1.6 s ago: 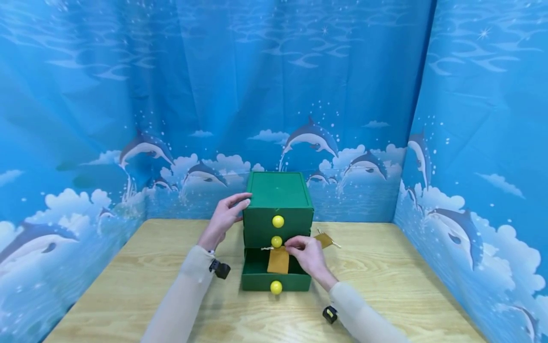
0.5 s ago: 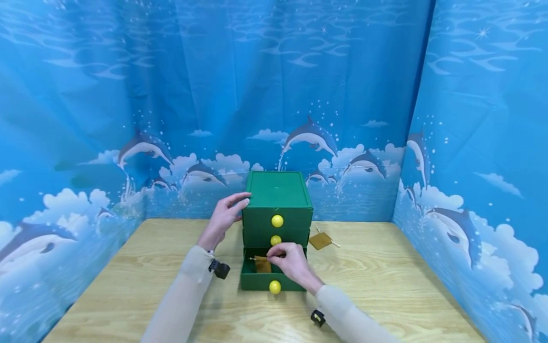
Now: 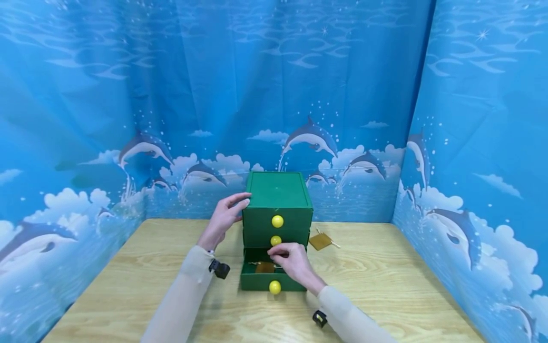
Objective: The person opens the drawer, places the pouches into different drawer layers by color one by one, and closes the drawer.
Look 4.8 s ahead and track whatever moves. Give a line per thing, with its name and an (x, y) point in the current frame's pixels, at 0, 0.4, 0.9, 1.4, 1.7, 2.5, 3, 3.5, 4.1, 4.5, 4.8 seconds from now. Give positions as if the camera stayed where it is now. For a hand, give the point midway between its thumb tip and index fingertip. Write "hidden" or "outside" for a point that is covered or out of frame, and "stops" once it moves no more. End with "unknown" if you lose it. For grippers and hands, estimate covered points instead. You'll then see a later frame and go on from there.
mustard drawstring pouch: (320, 241) (320, 241) (320, 241) (320, 241) (320, 241) (320, 242) (316, 245) (322, 254) (323, 257) (323, 253) (323, 249)
right hand: (268, 256) (274, 252) (288, 247) (307, 241) (316, 240) (325, 240) (320, 244) (323, 251) (325, 253) (326, 248) (326, 245)

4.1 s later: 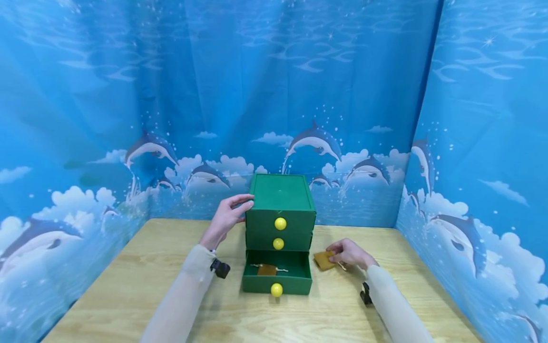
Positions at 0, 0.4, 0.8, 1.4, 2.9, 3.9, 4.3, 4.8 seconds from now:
mustard drawstring pouch: (325, 260) (325, 256) (326, 252) (320, 254) (288, 260) (284, 272) stops
right hand: (328, 257) (328, 252) (328, 248) (322, 251) (294, 258) (294, 258) (289, 264) (283, 279)

